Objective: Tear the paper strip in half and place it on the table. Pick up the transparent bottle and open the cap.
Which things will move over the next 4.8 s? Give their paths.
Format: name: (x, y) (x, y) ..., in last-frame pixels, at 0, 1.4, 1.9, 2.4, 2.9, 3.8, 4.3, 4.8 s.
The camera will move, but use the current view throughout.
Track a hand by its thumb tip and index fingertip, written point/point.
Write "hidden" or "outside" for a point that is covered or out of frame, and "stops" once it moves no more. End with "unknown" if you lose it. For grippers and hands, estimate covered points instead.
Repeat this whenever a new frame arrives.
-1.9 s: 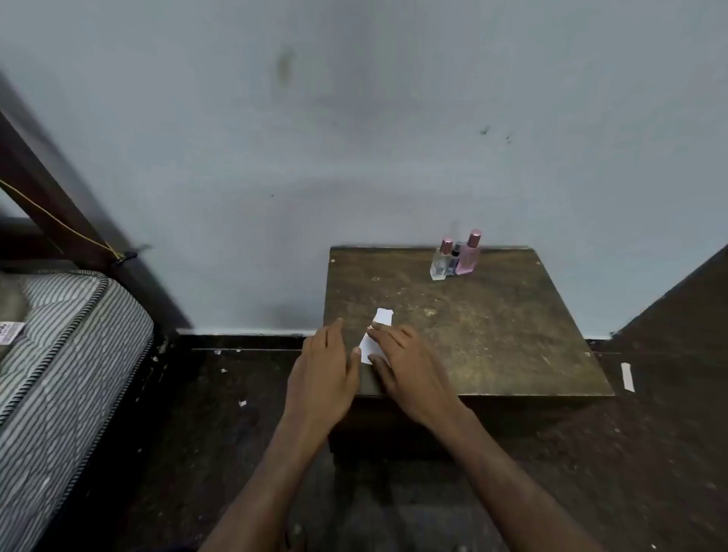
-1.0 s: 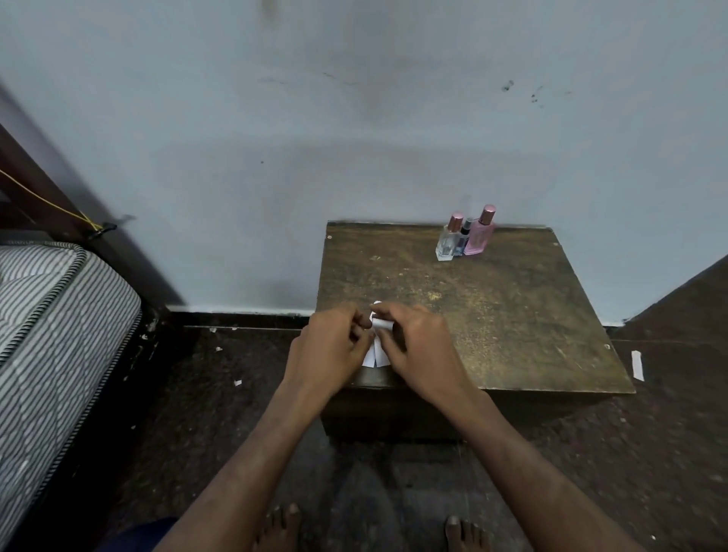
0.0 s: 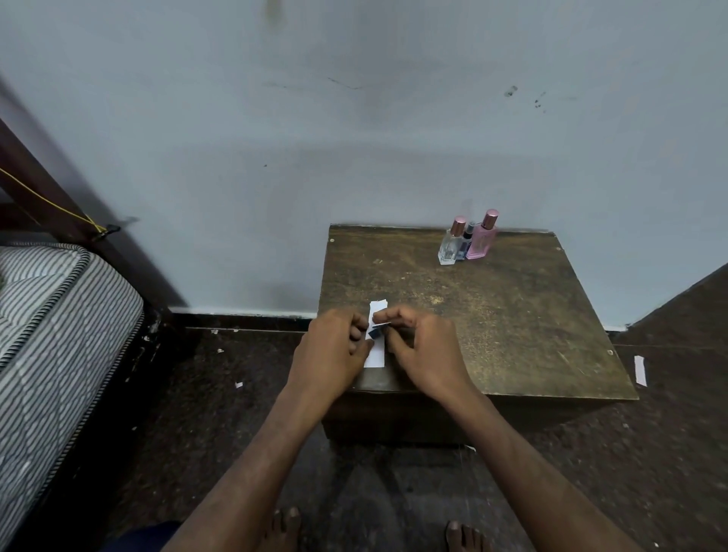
white paper strip: (379, 328) (375, 337) (375, 337) (379, 322) (447, 268) (426, 327) (433, 316) (433, 316)
left hand: (372, 339)/(368, 327) (359, 342)/(364, 331) (365, 341)/(361, 331) (363, 348)/(373, 325) (367, 343)/(372, 312) (402, 326)/(398, 307) (425, 329)/(421, 301) (430, 318)/(424, 285)
right hand: (390, 330)/(377, 317) (387, 339)/(382, 334) (387, 346)/(383, 342) (391, 329)/(390, 322) (456, 282)/(455, 272) (421, 346)/(420, 319) (467, 249)/(485, 217) (452, 244)/(458, 224)

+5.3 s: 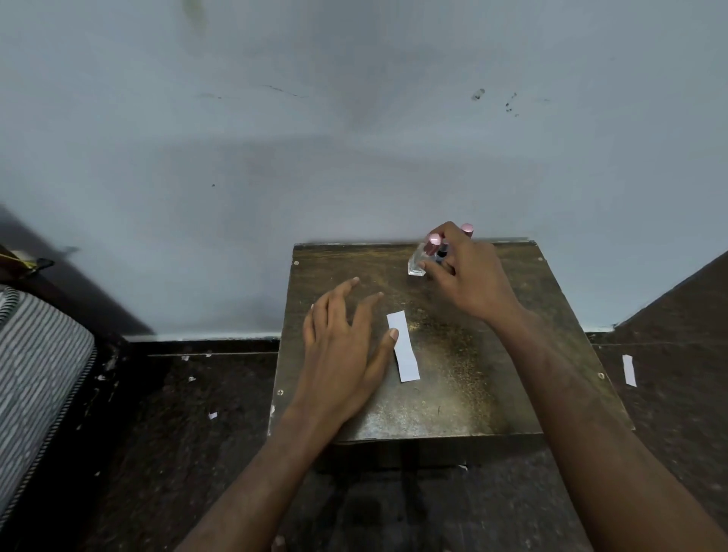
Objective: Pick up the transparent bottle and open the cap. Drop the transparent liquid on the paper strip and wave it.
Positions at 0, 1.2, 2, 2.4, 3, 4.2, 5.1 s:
white paper strip: (404, 346) (404, 346) (404, 346) (404, 346) (404, 346) (421, 333) (321, 342)
clear glass bottle: (422, 258) (437, 355) (426, 356) (431, 358) (486, 338) (465, 348) (443, 379)
pink metallic bottle cap: (432, 244) (471, 309) (526, 346) (519, 346) stops
left hand: (390, 328)/(379, 297) (440, 370)/(437, 336) (434, 366)/(425, 326) (436, 371)/(425, 333) (426, 352)/(424, 334) (401, 323)/(402, 316) (303, 362)/(295, 354)
right hand: (424, 258)/(432, 243) (458, 309)/(449, 293) (514, 352)/(508, 331) (493, 323)/(497, 307) (457, 319)/(449, 321) (422, 353)/(440, 351) (437, 355)/(418, 352)

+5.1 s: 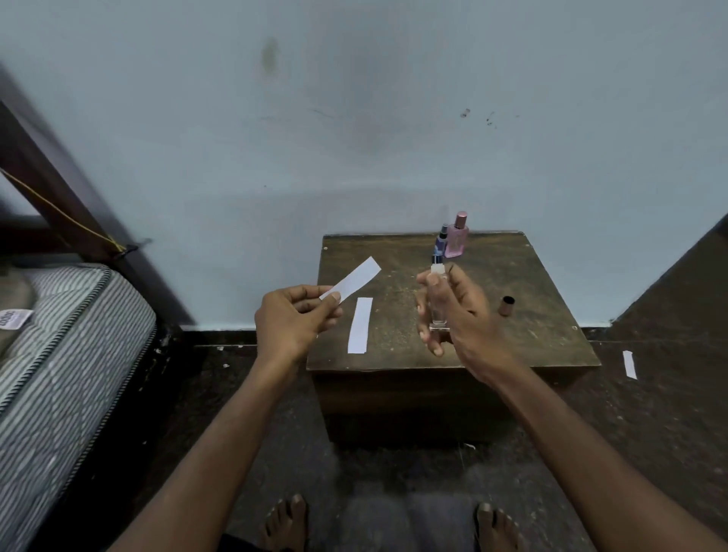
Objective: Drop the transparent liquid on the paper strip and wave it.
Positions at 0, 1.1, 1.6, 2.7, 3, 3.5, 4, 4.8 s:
white paper strip: (351, 281) (241, 305) (240, 304) (239, 311) (242, 311) (242, 311) (237, 308) (360, 313)
clear glass bottle: (438, 297) (306, 305) (296, 308) (302, 310) (306, 308) (304, 308) (305, 307) (454, 314)
left hand: (338, 294)/(332, 292) (222, 326)/(221, 325) (221, 325)/(219, 321) (223, 327)/(223, 321) (224, 326)/(223, 321) (225, 326)/(223, 320) (217, 324)/(218, 320) (338, 307)/(293, 274)
right hand: (432, 274)/(421, 283) (305, 268)/(308, 320) (291, 270)/(295, 320) (298, 277)/(304, 323) (302, 276)/(302, 320) (296, 268)/(304, 322) (301, 270)/(306, 322) (436, 315)/(445, 303)

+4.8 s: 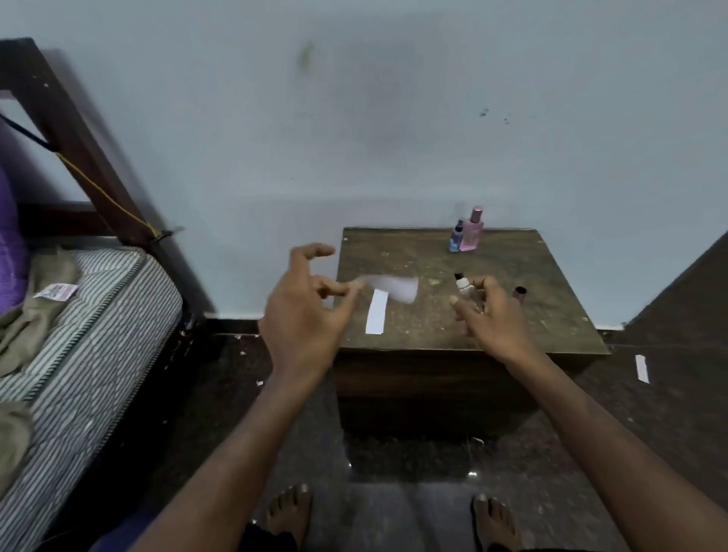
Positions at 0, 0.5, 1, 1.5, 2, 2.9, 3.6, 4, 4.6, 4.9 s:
white paper strip: (384, 286) (324, 239) (359, 273) (401, 316) (383, 372) (451, 337) (349, 291) (344, 290) (521, 404) (520, 399)
left hand: (365, 279)/(326, 248) (322, 251)/(285, 255) (370, 268)/(338, 265) (392, 318)/(367, 305) (393, 379)/(370, 367) (441, 352)/(428, 319) (368, 302)/(341, 299) (368, 298)/(335, 301) (472, 376)/(453, 377) (449, 354)/(431, 360)
right hand: (453, 297)/(461, 287) (463, 300)/(470, 274) (461, 304)/(466, 279) (459, 337)/(468, 314) (466, 414)/(479, 358) (468, 414)/(479, 341) stops

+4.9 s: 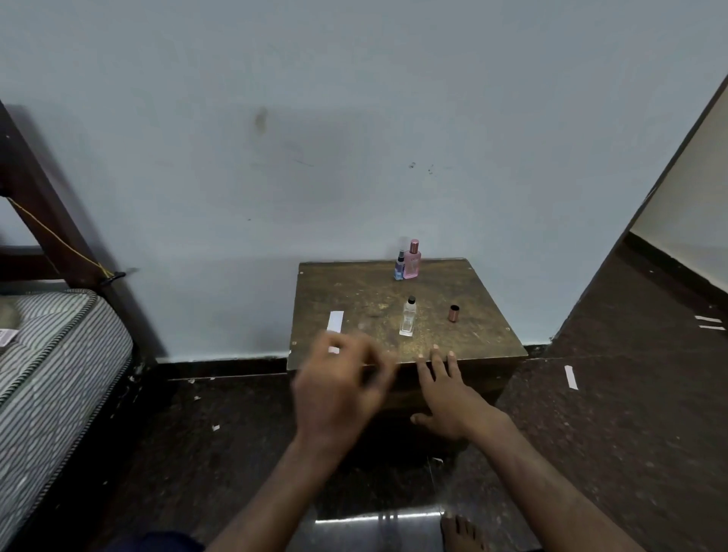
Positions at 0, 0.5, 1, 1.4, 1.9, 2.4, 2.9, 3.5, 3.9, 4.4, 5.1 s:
white paper strip: (445, 384) (443, 378) (297, 312) (355, 315) (363, 323) (413, 313) (366, 381) (387, 383) (371, 400) (359, 368) (373, 391)
left hand: (388, 354)/(373, 360) (406, 376)/(395, 383) (310, 321)/(291, 339) (363, 319)/(332, 314) (369, 332)/(353, 325) (385, 337)/(364, 322) (379, 369)/(360, 369) (380, 383)/(360, 376) (385, 401)/(362, 369) (380, 383)/(370, 368) (354, 407)/(333, 388)

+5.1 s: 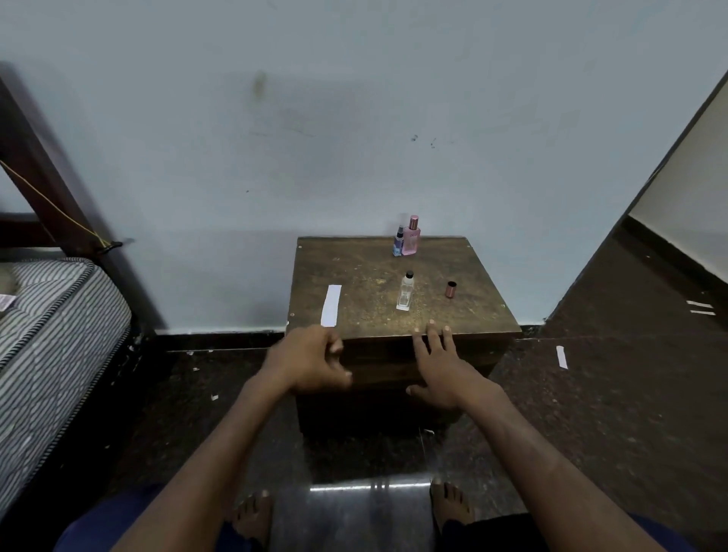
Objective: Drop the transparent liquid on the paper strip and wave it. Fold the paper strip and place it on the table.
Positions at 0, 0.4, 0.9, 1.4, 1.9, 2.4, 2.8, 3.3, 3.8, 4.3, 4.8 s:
white paper strip: (371, 358) (377, 369) (387, 344) (410, 327) (399, 324) (404, 329) (398, 336) (397, 346) (392, 341) (473, 260) (413, 334)
left hand: (352, 374)/(332, 356) (369, 363)/(359, 345) (366, 314)/(382, 324) (385, 329)/(391, 335) (371, 321)/(367, 328) (375, 335)/(372, 328) (371, 336)/(369, 331) (366, 338)/(365, 330) (363, 341)/(363, 333) (372, 358)/(361, 304) (370, 386)/(361, 324)
right hand: (411, 387)/(417, 329) (373, 370)/(361, 351) (388, 333)/(391, 331) (413, 321)/(417, 320) (413, 319)/(418, 316) (420, 325)/(421, 319) (421, 341)/(420, 333) (425, 352)/(422, 344) (418, 349)/(416, 340) (482, 283)/(472, 278) (430, 340)/(432, 336)

